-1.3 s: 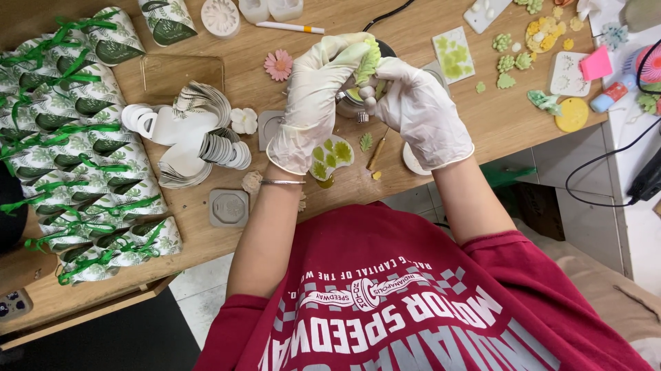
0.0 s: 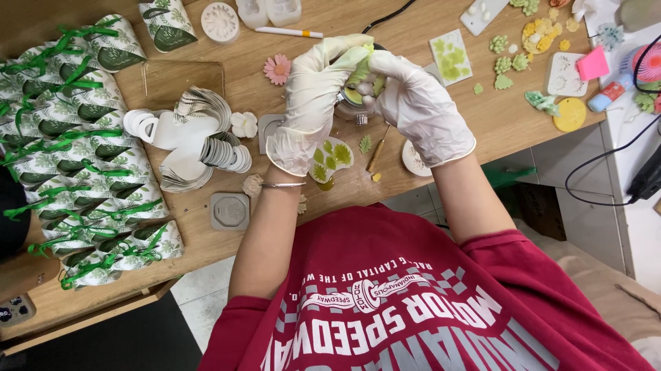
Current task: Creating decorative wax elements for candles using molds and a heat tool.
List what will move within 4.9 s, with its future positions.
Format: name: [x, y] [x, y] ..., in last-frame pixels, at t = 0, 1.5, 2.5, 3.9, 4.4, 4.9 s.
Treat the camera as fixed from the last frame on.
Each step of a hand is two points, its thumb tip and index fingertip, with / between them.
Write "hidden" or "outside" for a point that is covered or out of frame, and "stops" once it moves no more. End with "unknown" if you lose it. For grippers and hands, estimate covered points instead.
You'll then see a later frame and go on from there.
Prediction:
large green wax leaf: [360, 70] [363, 70] [365, 41] [360, 72] [362, 109] [369, 143]
left hand: [358, 52]/[367, 40] [368, 55]/[373, 42] [352, 40]/[360, 34] [352, 59]/[351, 56] [350, 98]/[352, 99] [369, 140]/[367, 136]
right hand: [384, 60]/[371, 58] [382, 67]/[368, 63] [395, 56]/[381, 59] [404, 67]/[390, 61] [428, 86]/[414, 73] [458, 124]/[445, 104]

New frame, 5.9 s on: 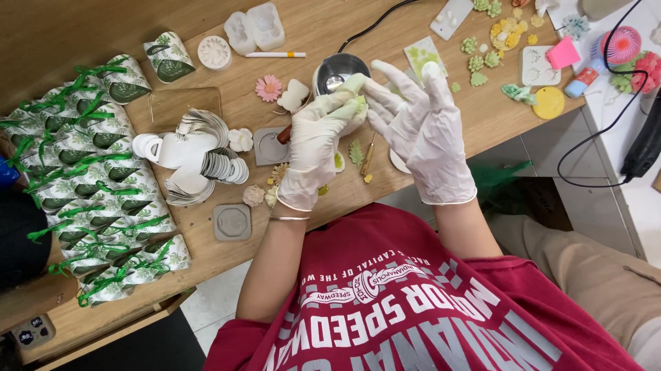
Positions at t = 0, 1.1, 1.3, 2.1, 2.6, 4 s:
left hand: [354, 106]/[356, 86] [314, 139]/[325, 134] [304, 163]/[314, 156] [295, 191]/[304, 184] [303, 189]/[311, 183] [303, 192]/[309, 184]
right hand: [436, 68]/[376, 66] [387, 128]/[379, 130] [383, 141]/[384, 147] [450, 80]/[452, 81] [442, 87]/[450, 83] [453, 88]/[459, 91]

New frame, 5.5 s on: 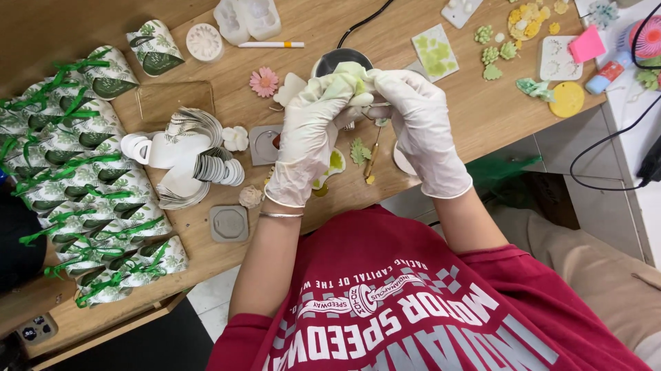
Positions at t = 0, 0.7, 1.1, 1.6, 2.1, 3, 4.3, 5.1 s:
pale green wax flower: [364, 80] [350, 84] [351, 84] [325, 90] [293, 113] [334, 117] [343, 99] [341, 93]
rectangular white mold with green wax leaves: [435, 53] [435, 53] [435, 53] [435, 53] [430, 67] [471, 140] [438, 146] [438, 146]
left hand: [341, 85]/[347, 78] [342, 82]/[347, 77] [342, 80]/[347, 78] [317, 88]/[321, 84] [280, 109]/[283, 107] [321, 113]/[324, 108] [333, 100]/[335, 92] [329, 91]/[329, 88]
right hand: [390, 77]/[378, 72] [365, 87]/[358, 90] [373, 85]/[356, 85] [445, 30]/[434, 35] [411, 43]/[424, 26] [464, 114]/[482, 116] [363, 107]/[354, 107] [358, 92]/[355, 101]

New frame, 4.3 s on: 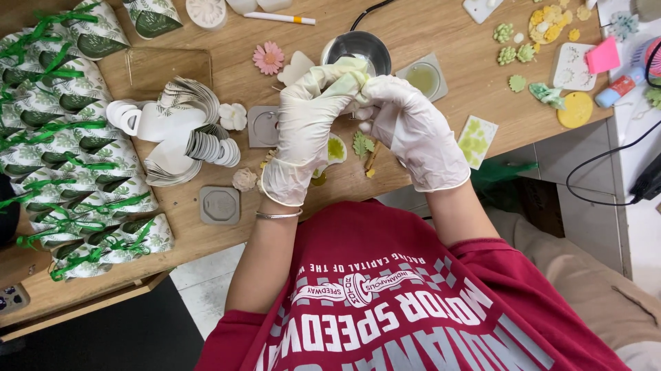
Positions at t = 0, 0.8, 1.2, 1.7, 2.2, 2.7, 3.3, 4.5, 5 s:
pale green wax flower: [364, 78] [363, 71] [367, 66] [370, 68] [369, 49] [368, 52] [369, 51] stops
left hand: [354, 77]/[356, 70] [350, 68]/[349, 65] [357, 61]/[360, 56] [360, 60]/[365, 60] [348, 34]/[349, 32] [358, 47]/[353, 33] [362, 46]/[357, 32] [367, 49]/[365, 29] [364, 54]/[361, 32]
right hand: [384, 89]/[374, 88] [382, 72]/[376, 81] [382, 61]/[376, 74] [386, 54]/[380, 70] [387, 48]/[383, 58] [380, 58]/[374, 60] [385, 55]/[376, 62] [389, 42]/[378, 54] [393, 40]/[381, 56]

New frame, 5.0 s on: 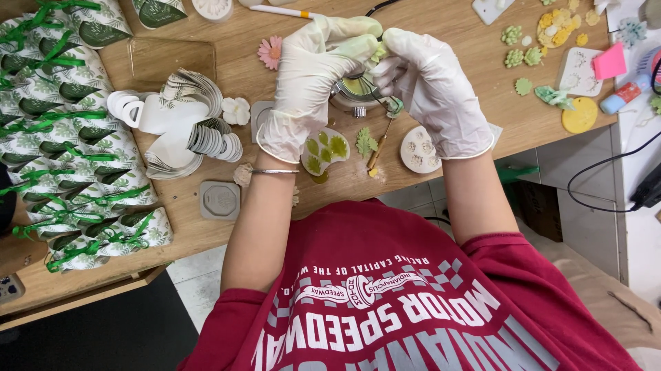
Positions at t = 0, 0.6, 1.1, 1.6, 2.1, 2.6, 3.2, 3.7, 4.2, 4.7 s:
pale green wax flower: [378, 52] [380, 53] [378, 50] [360, 66] [351, 61] [355, 61] [355, 69] [354, 77] [355, 79] [362, 81]
wooden-handled carving tool: [377, 150] [377, 150] [377, 150] [377, 150] [377, 150] [371, 152] [423, 135] [366, 114] [363, 110] [363, 108]
left hand: [369, 51]/[366, 28] [370, 48]/[367, 28] [372, 47]/[370, 26] [357, 51]/[358, 37] [343, 69]/[344, 45] [333, 64]/[334, 58] [313, 52]/[339, 44] [337, 69]/[339, 62] [341, 76]/[342, 68] [346, 79]/[356, 70]
right hand: [398, 37]/[386, 53] [398, 38]/[385, 54] [391, 43]/[379, 52] [373, 71]/[370, 53] [407, 108]/[412, 114] [380, 124]/[388, 129] [436, 109]/[426, 98] [373, 101]/[370, 76] [370, 104]/[367, 83] [375, 101]/[373, 81]

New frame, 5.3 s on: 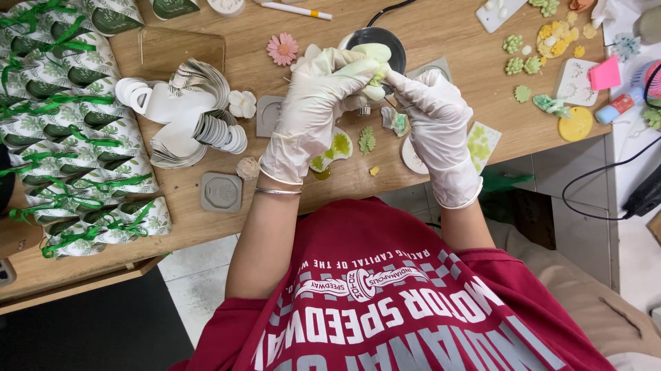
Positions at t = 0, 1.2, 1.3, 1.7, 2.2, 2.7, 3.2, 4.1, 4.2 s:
pale green wax flower: [379, 74] [373, 65] [373, 65] [373, 65] [380, 54] [383, 60] [369, 47] [244, 137] [244, 145]
wooden-handled carving tool: [397, 93] [392, 88] [392, 88] [391, 89] [397, 82] [399, 88] [404, 74] [353, 106] [349, 103]
left hand: [364, 67]/[366, 62] [365, 55]/[359, 50] [365, 55]/[359, 50] [364, 57]/[360, 50] [365, 46]/[361, 42] [368, 55]/[379, 39] [354, 38]/[356, 30] [232, 130]/[231, 125] [233, 139]/[229, 134]
right hand: [394, 95]/[389, 72] [394, 92]/[382, 65] [395, 92]/[381, 65] [395, 90]/[381, 60] [397, 82]/[390, 52] [397, 84]/[391, 56] [402, 80]/[400, 48] [352, 103]/[371, 110] [351, 105]/[374, 109]

